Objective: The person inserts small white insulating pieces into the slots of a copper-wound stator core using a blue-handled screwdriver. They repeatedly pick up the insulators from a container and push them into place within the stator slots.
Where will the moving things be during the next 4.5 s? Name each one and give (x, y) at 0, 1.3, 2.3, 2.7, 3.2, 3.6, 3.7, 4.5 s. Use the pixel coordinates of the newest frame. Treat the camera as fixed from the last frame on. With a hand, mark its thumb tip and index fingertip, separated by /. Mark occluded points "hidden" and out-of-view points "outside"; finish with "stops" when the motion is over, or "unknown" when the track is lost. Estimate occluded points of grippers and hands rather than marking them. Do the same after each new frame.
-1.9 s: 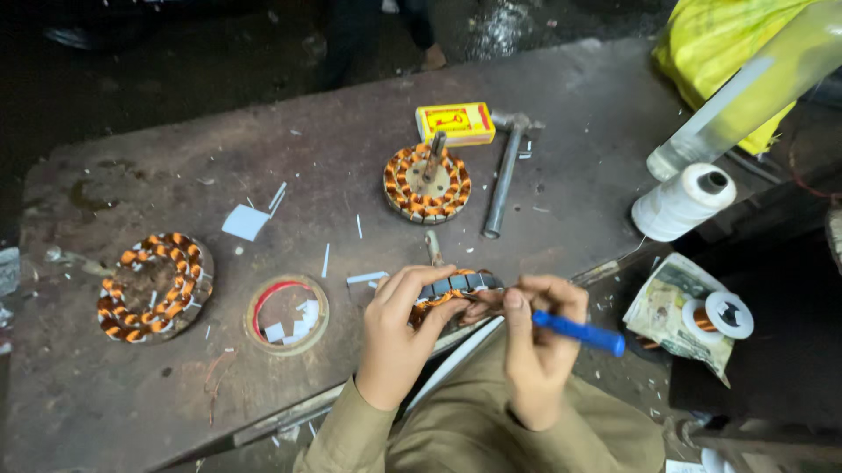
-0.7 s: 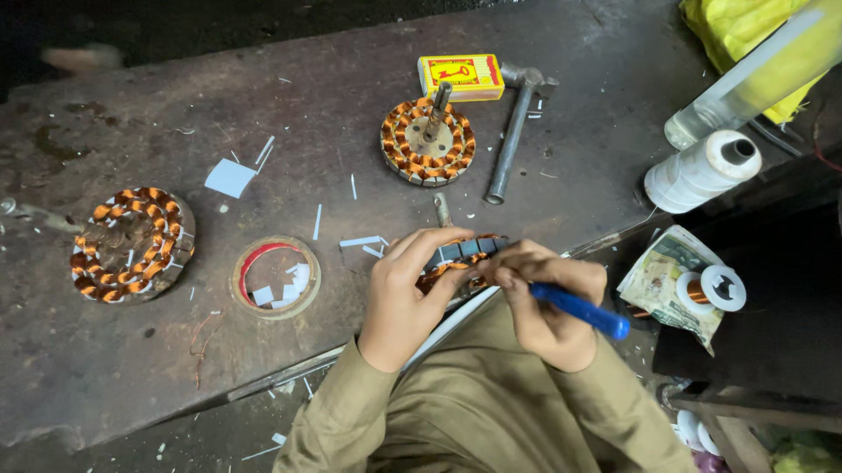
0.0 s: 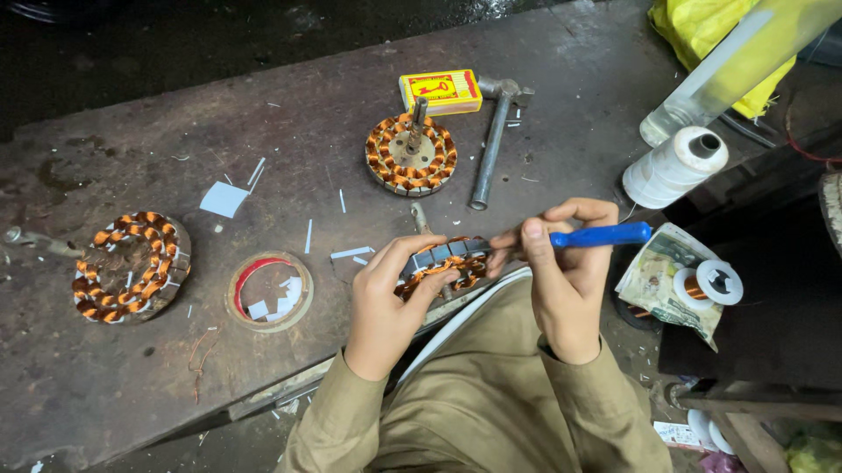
copper-wound stator: (443, 261) (416, 256) (410, 254) (410, 254) (410, 254) (393, 250) (396, 253) (386, 251)
blue-handled screwdriver: (568, 239) (478, 214) (458, 215) stops
small white insulating piece: hidden hidden hidden (357, 304) (404, 257) (402, 232) stops
left hand: (452, 272)/(437, 241) (413, 245)/(391, 212) (270, 281)/(261, 279) (342, 311)/(347, 289) (394, 269)/(377, 235) (396, 249)/(378, 225) (399, 255)/(390, 234) (404, 253)/(395, 236)
right hand: (534, 228)/(557, 212) (476, 238)/(476, 197) (485, 254)/(493, 269) (412, 311)/(414, 285) (423, 260)/(422, 249) (427, 232)/(413, 223) (435, 236)/(412, 227) (439, 237)/(408, 232)

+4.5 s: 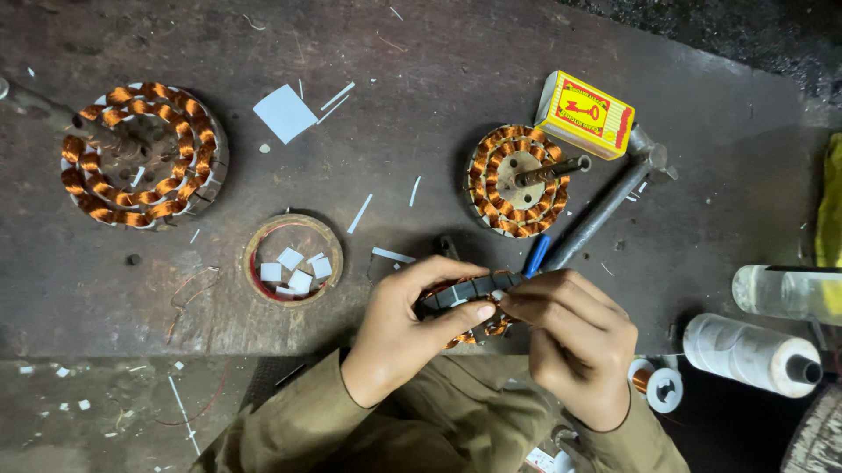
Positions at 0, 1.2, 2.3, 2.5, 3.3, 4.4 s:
copper-wound stator: (471, 297) (459, 319) (478, 336) (481, 323) (474, 304) (472, 321)
small white insulating piece: (497, 296) hidden (509, 314) (512, 305) hidden hidden
right hand: (539, 325)/(514, 303) (503, 347)/(489, 326) (534, 319)/(531, 322) (532, 312)/(534, 319) (537, 315)/(522, 305) (531, 330)/(514, 316)

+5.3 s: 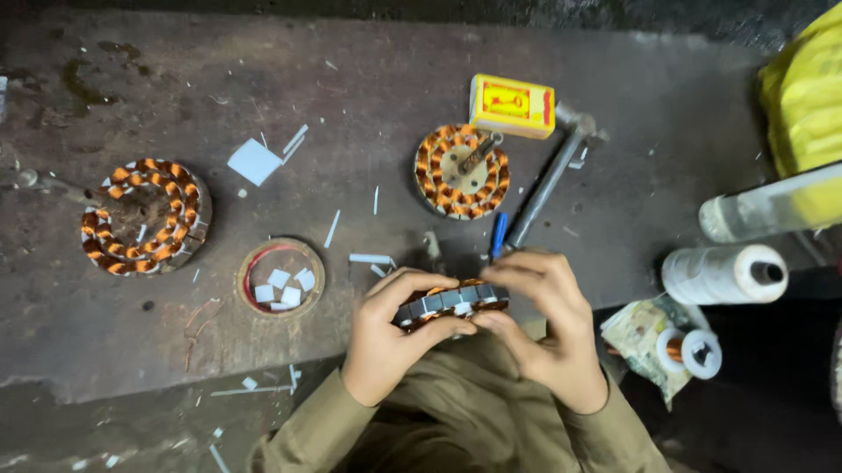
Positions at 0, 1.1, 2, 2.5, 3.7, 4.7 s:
copper-wound stator: (451, 304) (470, 342) (464, 357) (344, 144) (311, 111) (311, 111)
copper-wound stator: (462, 171) (462, 171) (462, 171) (462, 171) (460, 198) (450, 268)
left hand: (465, 322)/(448, 280) (498, 371)/(486, 336) (466, 300)/(469, 291) (368, 123)/(339, 119) (483, 158)/(466, 173) (419, 231)/(438, 243)
right hand: (477, 319)/(485, 276) (500, 379)/(497, 328) (488, 397)/(523, 322) (506, 382)/(525, 353) (517, 372)/(530, 373) (534, 220)/(494, 226)

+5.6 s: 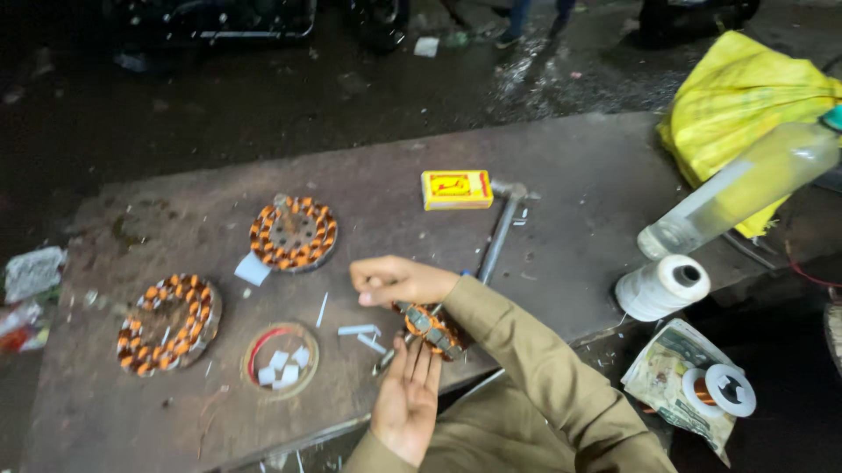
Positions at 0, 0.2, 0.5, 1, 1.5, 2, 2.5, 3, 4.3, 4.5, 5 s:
copper-wound stator: (428, 328) (427, 324) (427, 328) (396, 333) (386, 330) (387, 329) (381, 344) (372, 344) (374, 363) (343, 383) (343, 383)
blue-handled screwdriver: (471, 326) (471, 326) (471, 326) (469, 323) (466, 321) (464, 318) (489, 360) (435, 375) (469, 440) (486, 403) (428, 342)
left hand: (393, 346)/(408, 329) (395, 350)/(407, 333) (409, 353)/(428, 345) (394, 347)/(393, 313) (398, 339)/(385, 318) (404, 342)/(390, 315) (401, 350)/(389, 324) (402, 349)/(393, 321) (410, 350)/(394, 314) (361, 354)/(342, 322) (294, 372)/(291, 360)
right hand: (359, 303)/(374, 296) (356, 307)/(369, 302) (346, 322)/(363, 312) (374, 268)/(379, 263) (440, 278)/(463, 261) (481, 287)/(485, 281) (481, 347)/(507, 342) (440, 370)/(471, 374) (449, 420)/(478, 417) (472, 394)/(485, 386) (422, 336)/(428, 314)

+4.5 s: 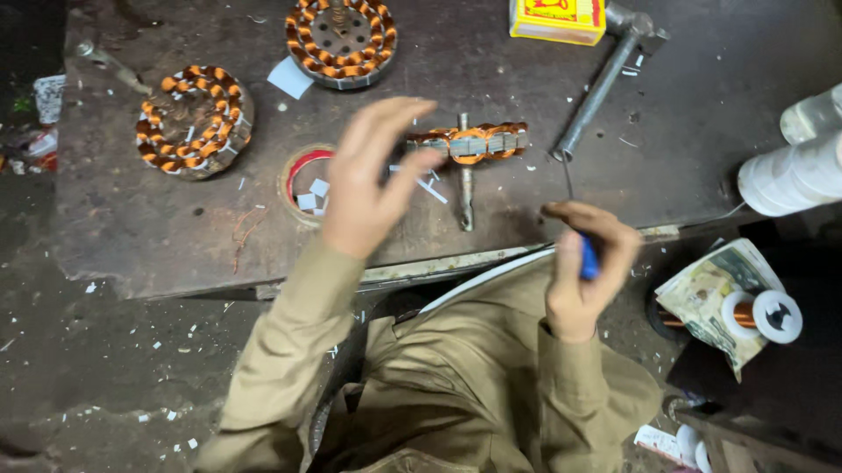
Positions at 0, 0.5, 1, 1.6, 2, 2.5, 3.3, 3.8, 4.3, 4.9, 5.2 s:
copper-wound stator: (467, 145) (467, 145) (467, 145) (467, 145) (468, 142) (465, 142) (463, 141) (461, 143) (463, 142) (480, 138) (486, 139)
blue-handled screwdriver: (581, 239) (523, 156) (529, 199) stops
small white insulating piece: hidden (342, 183) (431, 163) (488, 180) (489, 161) (484, 159) (486, 154) (485, 155) (492, 154) (495, 152) (507, 156)
left hand: (437, 159)/(421, 111) (340, 188)/(336, 174) (421, 165)/(430, 152) (471, 181)/(473, 169) (465, 164)/(465, 123) (470, 165)/(472, 124) (475, 160)/(478, 126) (473, 162)/(475, 126) (477, 160)/(483, 126) (483, 160)/(490, 125) (491, 160)/(507, 126)
right hand: (561, 230)/(578, 223) (507, 158)/(523, 129) (486, 170)/(500, 128) (497, 188)/(506, 176) (517, 174)/(503, 159) (508, 188)/(492, 165) (500, 175)/(486, 159) (500, 176)/(487, 158) (495, 171)/(486, 156) (497, 180)/(489, 162) (501, 174)/(499, 162)

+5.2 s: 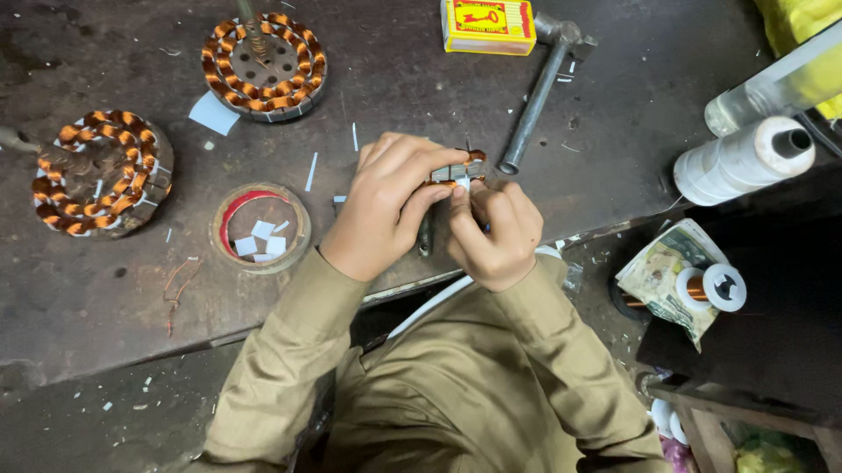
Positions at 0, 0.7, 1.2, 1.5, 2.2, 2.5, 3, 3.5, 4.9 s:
copper-wound stator: (438, 171) (444, 167) (455, 163) (452, 161) (453, 157) (451, 157) (454, 152) (459, 156) (467, 158)
left hand: (446, 190)/(457, 157) (449, 186)/(462, 151) (452, 183)/(465, 148) stops
right hand: (458, 201)/(454, 190) (458, 205)/(458, 188) (477, 215)/(468, 183) (474, 197)/(469, 187) (476, 215)/(471, 190) (497, 215)/(485, 192) (468, 205)/(468, 179) (467, 200)/(470, 182) (465, 201)/(474, 192)

